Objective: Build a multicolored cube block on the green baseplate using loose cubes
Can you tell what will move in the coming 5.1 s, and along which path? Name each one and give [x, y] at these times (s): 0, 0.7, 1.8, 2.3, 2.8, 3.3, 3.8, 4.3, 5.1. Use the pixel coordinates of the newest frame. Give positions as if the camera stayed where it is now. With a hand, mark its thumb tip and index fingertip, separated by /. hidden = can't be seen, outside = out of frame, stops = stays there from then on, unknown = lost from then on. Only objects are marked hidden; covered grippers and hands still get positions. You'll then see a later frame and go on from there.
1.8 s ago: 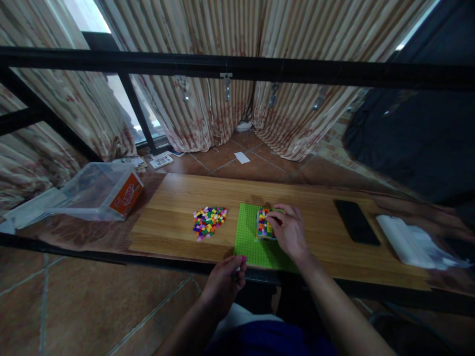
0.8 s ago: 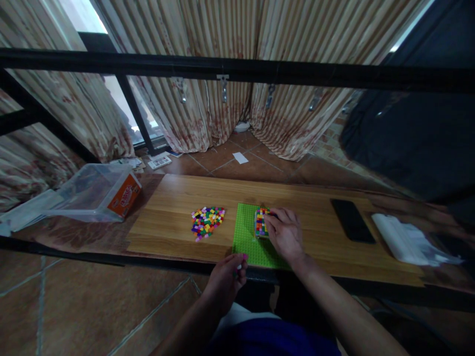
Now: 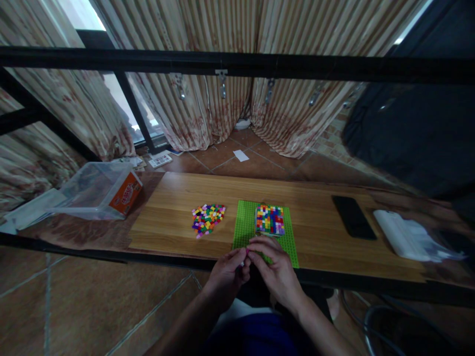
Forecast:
small white cube: [243, 264] [242, 264] [247, 264] [245, 255] [249, 253] [251, 251] [252, 248] [271, 215] hidden
small pink cube: [247, 251] [270, 214] hidden hidden hidden hidden hidden hidden hidden
left hand: [249, 249]/[247, 258] [248, 270]/[248, 258] [253, 265]/[252, 259] [251, 257]/[248, 249] [255, 253]/[252, 242] [255, 252]/[254, 255] [255, 247]/[251, 252] [253, 252]/[249, 258] [251, 253]/[249, 258]
right hand: [251, 253]/[245, 251] [272, 213]/[269, 215] [266, 214]/[269, 212] [271, 228]/[267, 227] [254, 252]/[246, 252] [256, 250]/[249, 252] [258, 248]/[252, 248] [274, 215]/[269, 217] [272, 216]/[266, 216]

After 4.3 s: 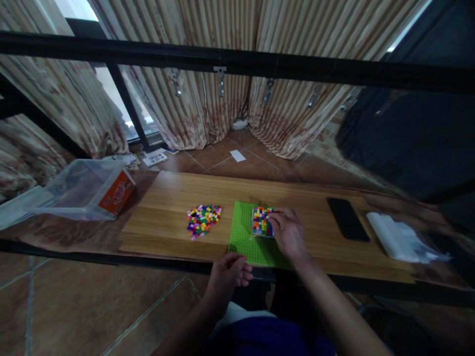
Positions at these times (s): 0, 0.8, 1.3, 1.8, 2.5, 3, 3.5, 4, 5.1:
left hand: [249, 255]/[244, 260] [247, 256]/[244, 261] [247, 252]/[246, 258] [243, 249]/[245, 264] [244, 257]/[248, 267] [244, 259]/[247, 267] [244, 261]/[247, 268] [245, 259]/[247, 267] [224, 240]/[246, 244]
right hand: [271, 217]/[265, 218] [268, 218]/[262, 218] [270, 219]/[264, 217] [245, 256]/[239, 254] [274, 219]/[272, 220] [269, 216]/[268, 217] [272, 219]/[269, 219] [273, 221]/[269, 217] [239, 266]/[233, 262]

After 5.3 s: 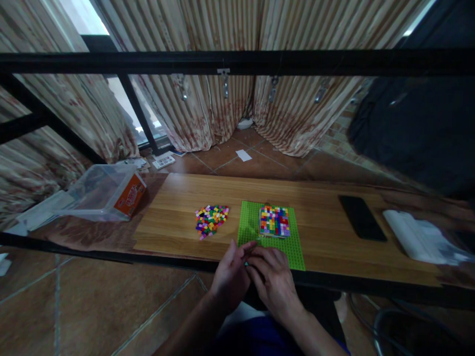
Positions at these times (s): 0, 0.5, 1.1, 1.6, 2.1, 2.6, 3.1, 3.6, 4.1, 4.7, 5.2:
left hand: [238, 240]/[257, 245] [240, 246]/[254, 252] [245, 251]/[254, 256] [247, 254]/[253, 257] [250, 256]/[254, 258] [221, 251]/[218, 246] [213, 241]/[199, 218] [221, 236]/[210, 209] [221, 233]/[214, 211] [216, 228]/[215, 214] [211, 227]/[215, 212]
right hand: [249, 266]/[244, 265] [291, 221]/[287, 221] [281, 216]/[278, 214] [291, 220]/[283, 215] [287, 222]/[278, 217] [264, 223]/[257, 216] [211, 225]/[216, 201] [211, 219]/[208, 213] [213, 214]/[214, 217] [224, 207]/[218, 203] [218, 225]/[217, 209]

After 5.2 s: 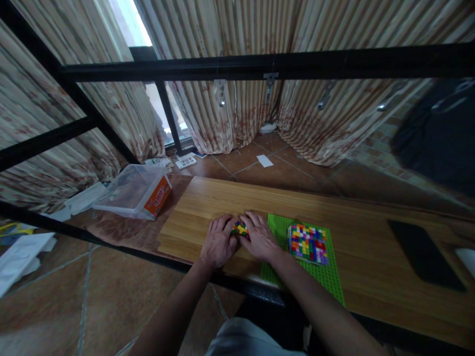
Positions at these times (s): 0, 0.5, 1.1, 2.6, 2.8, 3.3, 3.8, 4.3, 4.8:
left hand: [234, 237]/[239, 221] [234, 231]/[236, 222] [235, 228]/[235, 222] [235, 225]/[235, 222] [234, 225]/[234, 222] [234, 225]/[234, 222] [234, 224]/[235, 221] [236, 223]/[237, 220] [228, 222]/[230, 218]
right hand: [240, 236]/[240, 218] [239, 227]/[239, 228] [241, 227]/[242, 228] [241, 220]/[242, 220] [240, 220]/[240, 220] [240, 219]/[241, 220] [240, 217]/[239, 217] [254, 200]/[254, 207] [256, 212]/[255, 212]

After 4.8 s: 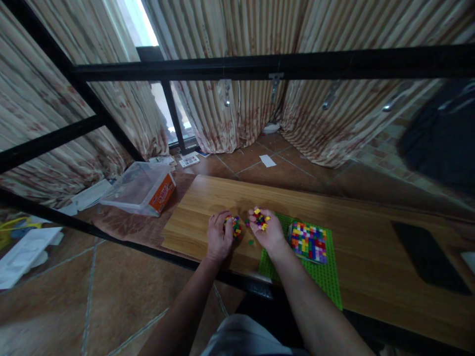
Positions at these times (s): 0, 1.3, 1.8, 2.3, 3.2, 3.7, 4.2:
handful of multicolored cubes: [260, 220] hidden [231, 266] [236, 265] [234, 261] [230, 267] [231, 267]
left hand: [230, 220]/[233, 216] [218, 240]/[229, 244] [233, 249]/[235, 247] [236, 248]/[241, 249] [234, 246]/[237, 245] [231, 250]/[234, 252] [232, 251]/[235, 253]
right hand: [259, 210]/[258, 211] [202, 248]/[210, 249] [259, 238]/[258, 228] [261, 232]/[256, 233] [252, 242]/[246, 241] [255, 230]/[252, 233] [247, 226]/[246, 221]

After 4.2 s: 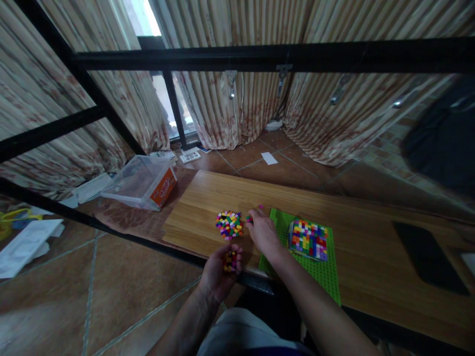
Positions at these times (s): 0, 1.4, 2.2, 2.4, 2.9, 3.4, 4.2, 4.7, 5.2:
handful of multicolored cubes: [231, 262] [234, 256] [233, 251] [234, 255] [241, 258] [246, 257] [253, 256] [253, 259] [264, 263]
left hand: [232, 246]/[236, 248] [236, 241]/[239, 243] [234, 237]/[238, 237] [235, 240]/[238, 242] [245, 242]/[247, 249] unknown
right hand: [248, 223]/[246, 218] [259, 221]/[255, 217] [258, 207]/[257, 205] [260, 206]/[258, 206] [311, 247]/[304, 242] [321, 235]/[317, 233] [320, 233]/[322, 230] [343, 264]/[338, 261] [330, 267]/[325, 260]

